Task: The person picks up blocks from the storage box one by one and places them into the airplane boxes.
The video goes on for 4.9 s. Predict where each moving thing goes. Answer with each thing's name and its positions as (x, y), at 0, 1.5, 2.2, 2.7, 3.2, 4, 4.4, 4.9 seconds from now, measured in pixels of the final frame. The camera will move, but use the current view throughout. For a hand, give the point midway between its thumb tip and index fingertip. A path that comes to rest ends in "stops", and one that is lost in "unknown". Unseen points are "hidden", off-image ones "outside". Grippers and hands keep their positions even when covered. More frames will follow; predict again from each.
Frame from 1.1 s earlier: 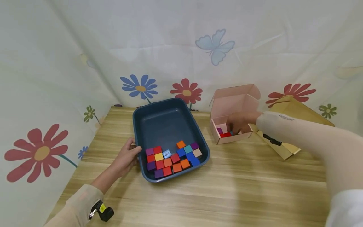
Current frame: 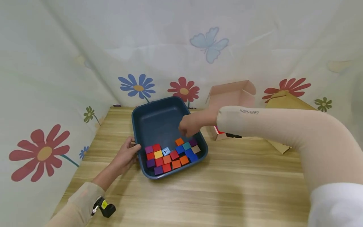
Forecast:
orange block: (179, 142) (177, 137) (186, 122) (201, 127) (223, 124) (238, 127) stops
right hand: (181, 136) (170, 137) (182, 124) (194, 127) (219, 125) (228, 125) (229, 127) (231, 129)

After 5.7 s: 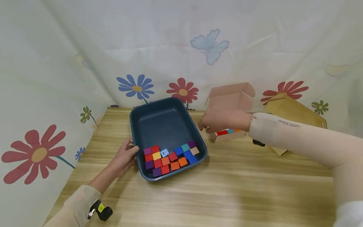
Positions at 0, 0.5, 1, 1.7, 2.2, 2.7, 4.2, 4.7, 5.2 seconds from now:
blue block: (179, 151) (179, 151) hidden hidden (178, 142) (189, 126) hidden hidden (220, 127)
right hand: (200, 132) (178, 145) (172, 153) (172, 154) (172, 144) (185, 129) unknown

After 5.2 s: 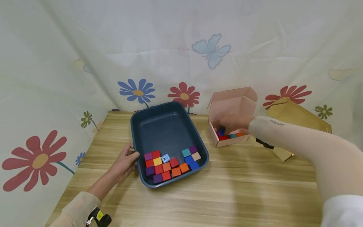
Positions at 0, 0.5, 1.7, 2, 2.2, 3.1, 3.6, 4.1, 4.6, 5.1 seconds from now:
purple block: (193, 149) (193, 149) (193, 149) hidden hidden hidden hidden (188, 137) (214, 132) (227, 126)
right hand: (216, 133) (217, 127) (179, 148) (179, 154) (179, 153) (179, 152) (179, 152) (185, 140) (212, 133) (222, 128)

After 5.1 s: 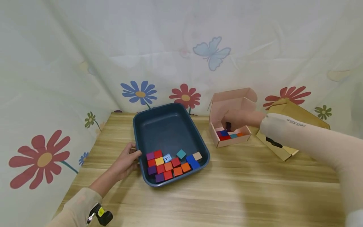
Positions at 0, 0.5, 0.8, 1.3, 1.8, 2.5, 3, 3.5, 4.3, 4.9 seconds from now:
right hand: (223, 129) (226, 129) (226, 130) (225, 131) (225, 131) (219, 130) (194, 143) (179, 149) (174, 159) (175, 157)

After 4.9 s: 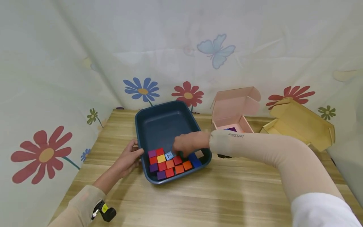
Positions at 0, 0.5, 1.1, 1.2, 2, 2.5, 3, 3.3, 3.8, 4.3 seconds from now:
teal block: (181, 153) (183, 144) (201, 131) (206, 130) (227, 124) (236, 126) (237, 127) (237, 128) (237, 128) hidden
right hand: (176, 155) (180, 147) (195, 133) (199, 132) (221, 128) (233, 128) (233, 127) (233, 127) (233, 127) (225, 130)

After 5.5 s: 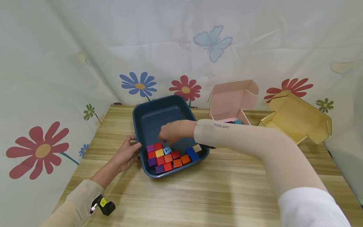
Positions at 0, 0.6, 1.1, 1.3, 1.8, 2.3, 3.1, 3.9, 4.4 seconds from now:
red block: (158, 146) (158, 146) (158, 148) (158, 147) (160, 144) (181, 128) (220, 120) stops
right hand: (162, 143) (153, 147) (154, 149) (154, 148) (156, 145) (176, 130) (213, 123) (213, 120) (211, 120)

